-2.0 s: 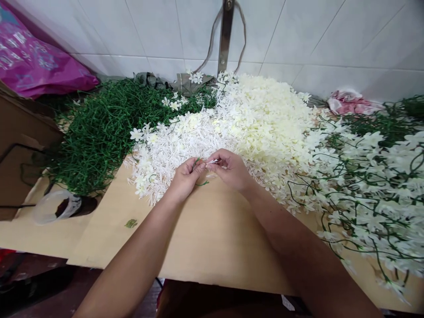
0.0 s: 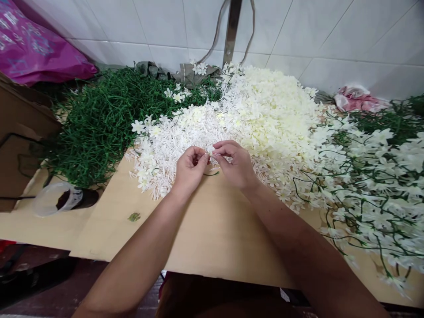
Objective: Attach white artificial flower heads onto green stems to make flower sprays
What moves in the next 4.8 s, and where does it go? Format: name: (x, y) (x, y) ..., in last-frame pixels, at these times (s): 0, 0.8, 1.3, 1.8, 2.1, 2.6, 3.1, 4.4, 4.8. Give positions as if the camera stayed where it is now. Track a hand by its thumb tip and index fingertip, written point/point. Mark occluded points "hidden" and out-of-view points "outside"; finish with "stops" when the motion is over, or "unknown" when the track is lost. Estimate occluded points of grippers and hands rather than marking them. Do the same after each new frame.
green branched stem: (209, 173) (209, 173) (209, 174) (209, 173) (209, 174) (207, 173) (205, 167) (198, 179) (198, 180)
white artificial flower head: (211, 152) (209, 155) (209, 160) (212, 157) (211, 156) (213, 159) (216, 157) (211, 162) (211, 166)
left hand: (210, 155)/(205, 158) (213, 157)/(205, 158) (213, 159)/(206, 161) (214, 157)/(207, 156) (212, 158)/(206, 158) (202, 161)/(201, 158) (202, 156)/(202, 152) (209, 160)/(203, 165) (208, 164)/(203, 168)
right hand: (213, 155)/(212, 159) (211, 156)/(211, 157) (213, 159)/(213, 164) (211, 156)/(217, 152) (207, 160)/(213, 157) (215, 157)/(217, 157) (217, 155)/(221, 153) (206, 165)/(216, 164) (204, 167)/(215, 167)

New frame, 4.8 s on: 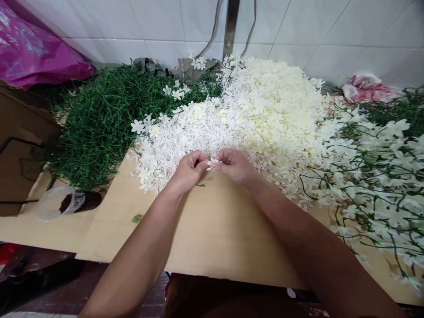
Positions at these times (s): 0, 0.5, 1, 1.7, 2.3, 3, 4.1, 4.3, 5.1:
green branched stem: (200, 179) (207, 175) (204, 180) (205, 178) (208, 177) (201, 176) (214, 184) stops
white artificial flower head: (213, 164) (217, 159) (215, 166) (217, 161) (217, 156) (212, 158) (231, 173) (231, 173) hidden
white artificial flower head: hidden hidden hidden hidden hidden hidden (226, 143) (215, 151) (214, 154)
left hand: (210, 162)/(205, 167) (215, 158)/(208, 167) (218, 162)/(207, 173) (216, 156)/(210, 170) (219, 158)/(210, 168) (211, 154)/(206, 161) (219, 154)/(218, 149) (219, 153)/(210, 156) (216, 154)/(208, 158)
right hand: (206, 166)/(217, 165) (212, 162)/(220, 160) (209, 170)/(218, 165) (216, 161)/(220, 159) (218, 160)/(220, 156) (219, 167)/(216, 170) (229, 145)/(228, 137) (215, 157)/(214, 147) (221, 152)/(223, 154)

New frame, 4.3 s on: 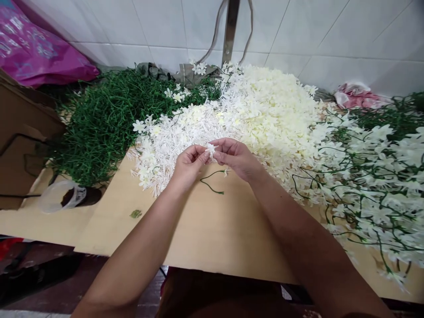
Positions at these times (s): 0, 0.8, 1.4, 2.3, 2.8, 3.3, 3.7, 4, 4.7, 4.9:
green branched stem: (210, 181) (210, 181) (210, 181) (210, 181) (210, 181) (218, 182) (200, 163) (202, 174) stops
white artificial flower head: (226, 171) hidden hidden hidden hidden (227, 170) (225, 167) (215, 184) (213, 182) (212, 182)
white artificial flower head: (211, 150) (211, 153) (212, 154) (210, 156) (209, 158) (220, 158) (227, 151) (218, 154) stops
left hand: (215, 151)/(207, 155) (212, 153)/(205, 157) (219, 157)/(210, 161) (212, 157)/(208, 155) (214, 156)/(205, 157) (217, 192)/(215, 193) (204, 154)/(197, 153) (213, 159)/(205, 159) (217, 158)/(208, 163) (217, 158)/(207, 163)
right hand: (211, 155)/(211, 147) (218, 152)/(219, 153) (217, 155)/(213, 150) (211, 158)/(214, 155) (208, 158)/(213, 159) (217, 158)/(224, 156) (220, 152)/(228, 151) (218, 155)/(222, 153) (216, 158)/(222, 156) (214, 160)/(221, 158)

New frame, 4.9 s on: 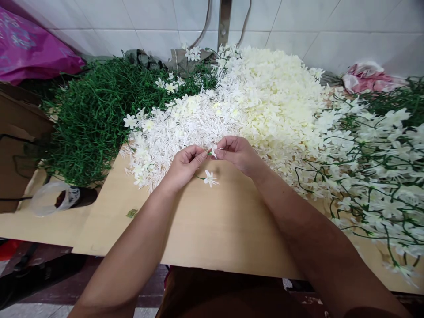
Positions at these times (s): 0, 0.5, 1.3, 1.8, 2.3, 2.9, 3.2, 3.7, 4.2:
white artificial flower head: (213, 151) (209, 160) (209, 163) (212, 158) (212, 159) (211, 159) (211, 159) (211, 161) (209, 152)
left hand: (214, 153)/(204, 159) (209, 159)/(201, 163) (213, 163)/(201, 167) (212, 157)/(205, 169) (213, 156)/(203, 169) (212, 154)/(202, 169) (211, 155)/(203, 169) (214, 156)/(202, 170) (210, 149)/(203, 163)
right hand: (210, 155)/(218, 153) (202, 163)/(213, 161) (202, 170)/(212, 164) (211, 161)/(214, 159) (208, 164)/(216, 161) (206, 166)/(215, 162) (205, 166)/(216, 162) (204, 168)/(215, 163) (209, 157)/(211, 156)

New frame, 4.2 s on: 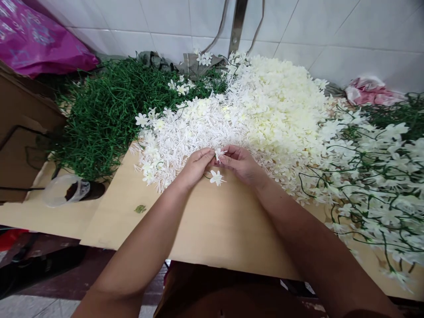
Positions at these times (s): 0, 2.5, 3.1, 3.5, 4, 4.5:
green branched stem: (209, 172) outside hidden hidden hidden hidden
white artificial flower head: (219, 154) outside hidden hidden hidden hidden
white artificial flower head: hidden hidden hidden hidden (230, 117) (224, 147)
left hand: (221, 151)/(211, 164) (225, 158)/(225, 163) (223, 160)/(226, 166) (222, 160)/(226, 166) (223, 161)/(225, 167) (220, 148)/(219, 140)
right hand: (219, 158)/(220, 157) outside (268, 129)/(265, 126) (258, 125)/(244, 118) (234, 120)/(230, 124) (227, 150)/(228, 149)

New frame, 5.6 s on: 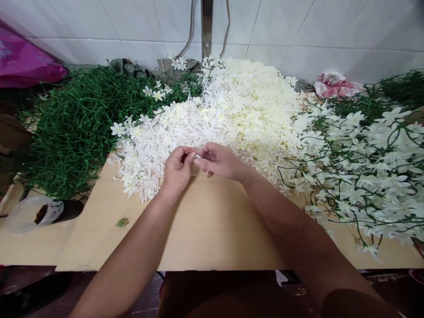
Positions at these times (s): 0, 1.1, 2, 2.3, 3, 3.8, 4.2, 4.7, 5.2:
white artificial flower head: (197, 157) (220, 130) (199, 149) (198, 153) (199, 155) (198, 156) (197, 156) (203, 155) (195, 167)
left hand: (195, 154)/(194, 155) (208, 134)/(209, 133) (196, 150)/(193, 148) (201, 156)/(197, 151) (200, 155)/(197, 153) (205, 155)/(194, 153) (203, 154)/(193, 153) (181, 143)/(178, 143) (153, 99)/(158, 102)
right hand: (193, 163)/(202, 161) (231, 128)/(234, 131) (207, 150)/(208, 153) (204, 153)/(205, 157) (203, 153)/(200, 157) (199, 158)/(201, 156) (191, 161)/(201, 156) (194, 157)/(204, 156) (191, 167)/(199, 165)

